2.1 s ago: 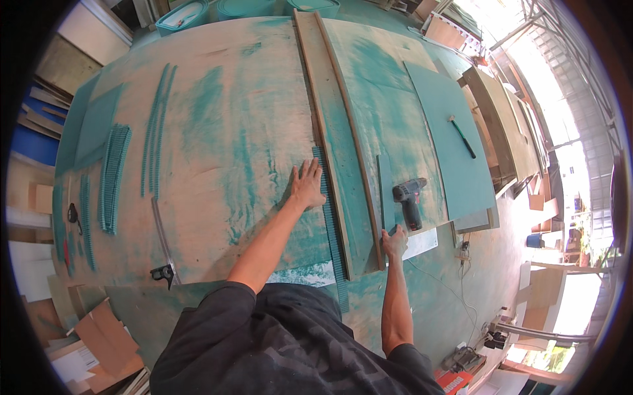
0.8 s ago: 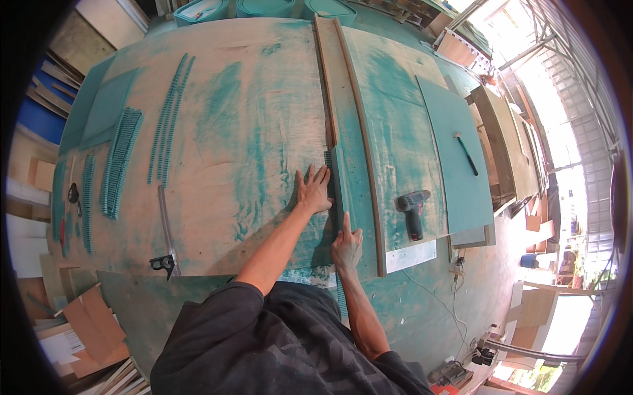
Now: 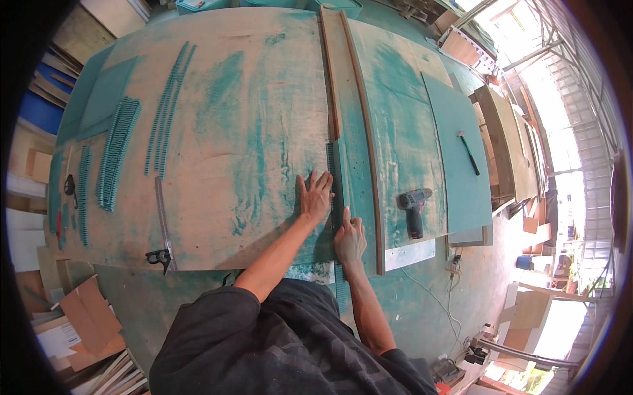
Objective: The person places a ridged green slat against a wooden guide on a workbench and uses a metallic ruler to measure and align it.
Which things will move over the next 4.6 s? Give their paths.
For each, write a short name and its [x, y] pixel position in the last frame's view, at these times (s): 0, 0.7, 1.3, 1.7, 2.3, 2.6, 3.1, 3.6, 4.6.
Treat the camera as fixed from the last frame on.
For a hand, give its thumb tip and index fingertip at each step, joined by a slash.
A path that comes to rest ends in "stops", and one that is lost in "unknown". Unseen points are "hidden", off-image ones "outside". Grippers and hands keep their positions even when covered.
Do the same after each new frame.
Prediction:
flat green strip: [339, 197] [340, 188] [341, 186] [339, 179] [339, 178] [341, 183] [339, 174] stops
ridged green slat: [333, 225] [334, 220] [334, 216] [334, 210] [333, 208] [334, 208] [333, 198] [333, 197] [334, 189]
right hand: [343, 229]/[348, 207] [343, 218]/[348, 197] [343, 216]/[347, 194] [342, 209]/[346, 187] [342, 206]/[346, 185] [343, 212]/[347, 190] [341, 201]/[347, 179] stops

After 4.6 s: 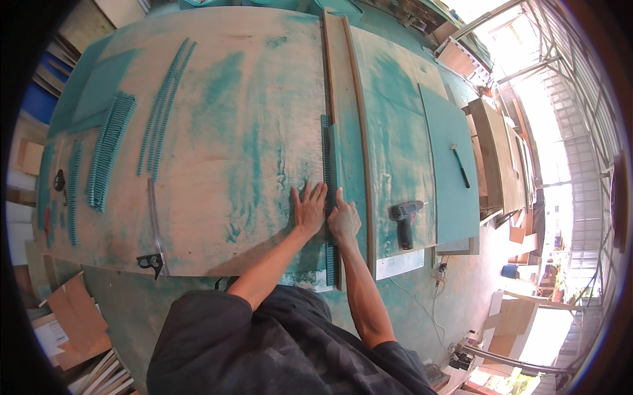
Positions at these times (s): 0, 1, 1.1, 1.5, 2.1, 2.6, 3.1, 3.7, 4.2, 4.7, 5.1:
flat green strip: [334, 182] [335, 172] [336, 174] [336, 179] [336, 177] [336, 180] [337, 172] [337, 178] [336, 167] [337, 179] [336, 167]
ridged green slat: [327, 197] [326, 184] [327, 185] [327, 182] [327, 177] [326, 174] [326, 167] [328, 160] [326, 152] [325, 151] [325, 142]
right hand: [336, 209]/[341, 188] [334, 198]/[340, 176] [334, 201]/[340, 178] [335, 209]/[340, 187] [335, 204]/[340, 182] [335, 207]/[341, 185] [335, 196]/[340, 175] [335, 205]/[342, 183] [334, 191]/[340, 169] [335, 206]/[341, 183] [334, 193]/[341, 170]

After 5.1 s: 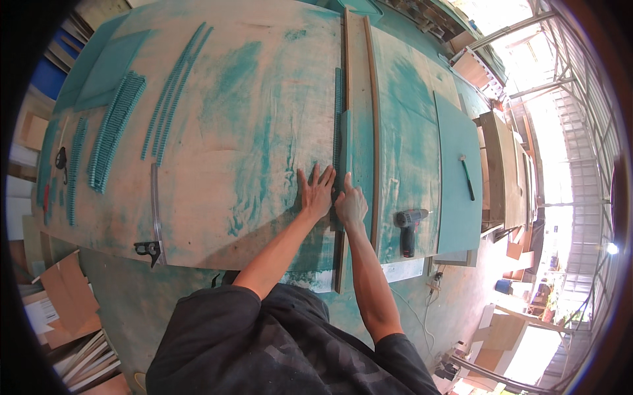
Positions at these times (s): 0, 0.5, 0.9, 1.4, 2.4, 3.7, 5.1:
ridged green slat: [337, 142] [337, 138] [338, 132] [338, 124] [338, 119] [338, 110] [341, 102]
left hand: [331, 189]/[333, 169] [332, 183]/[333, 164] [332, 193]/[332, 173] [333, 180]/[333, 161] [332, 193]/[333, 177] [331, 105]/[342, 101] [334, 95]/[343, 89]
right hand: [342, 195]/[351, 173] [342, 210]/[350, 188] [342, 206]/[351, 184] [343, 203]/[351, 181] [342, 210]/[350, 188] [342, 201]/[349, 179] [345, 189]/[352, 165]

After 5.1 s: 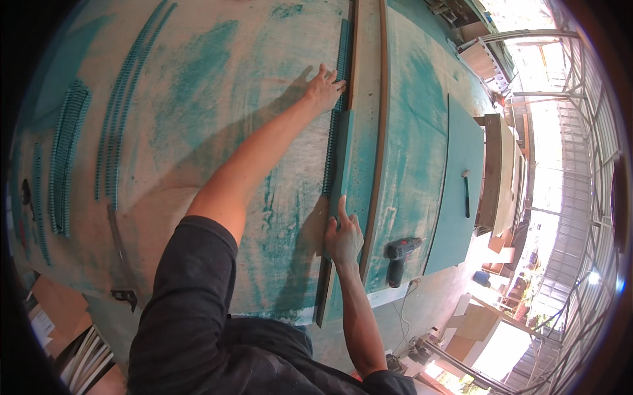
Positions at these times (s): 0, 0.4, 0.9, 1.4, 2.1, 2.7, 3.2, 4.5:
flat green strip: [340, 184] [340, 178] [347, 190] [380, 239] [384, 250] [362, 266] [356, 270] [361, 249]
ridged green slat: [337, 101] [336, 98] [335, 85] [335, 69] [279, 114] [273, 118] [271, 124] [276, 117]
thin ridged green offcut: hidden hidden hidden hidden hidden [267, 145] [218, 187] [133, 107]
left hand: [330, 95]/[342, 86] [328, 91]/[342, 83] [338, 84]/[342, 68] [337, 85]/[337, 67] [280, 150]/[280, 129] [247, 198]/[237, 184] [184, 235]/[182, 228] [252, 174]/[240, 160]
right hand: [334, 222]/[345, 195] [334, 215]/[345, 189] [343, 230]/[357, 211] [361, 288]/[375, 277] [368, 288]/[378, 277] [350, 303]/[362, 291] [345, 305]/[356, 293] [357, 285]/[366, 274]

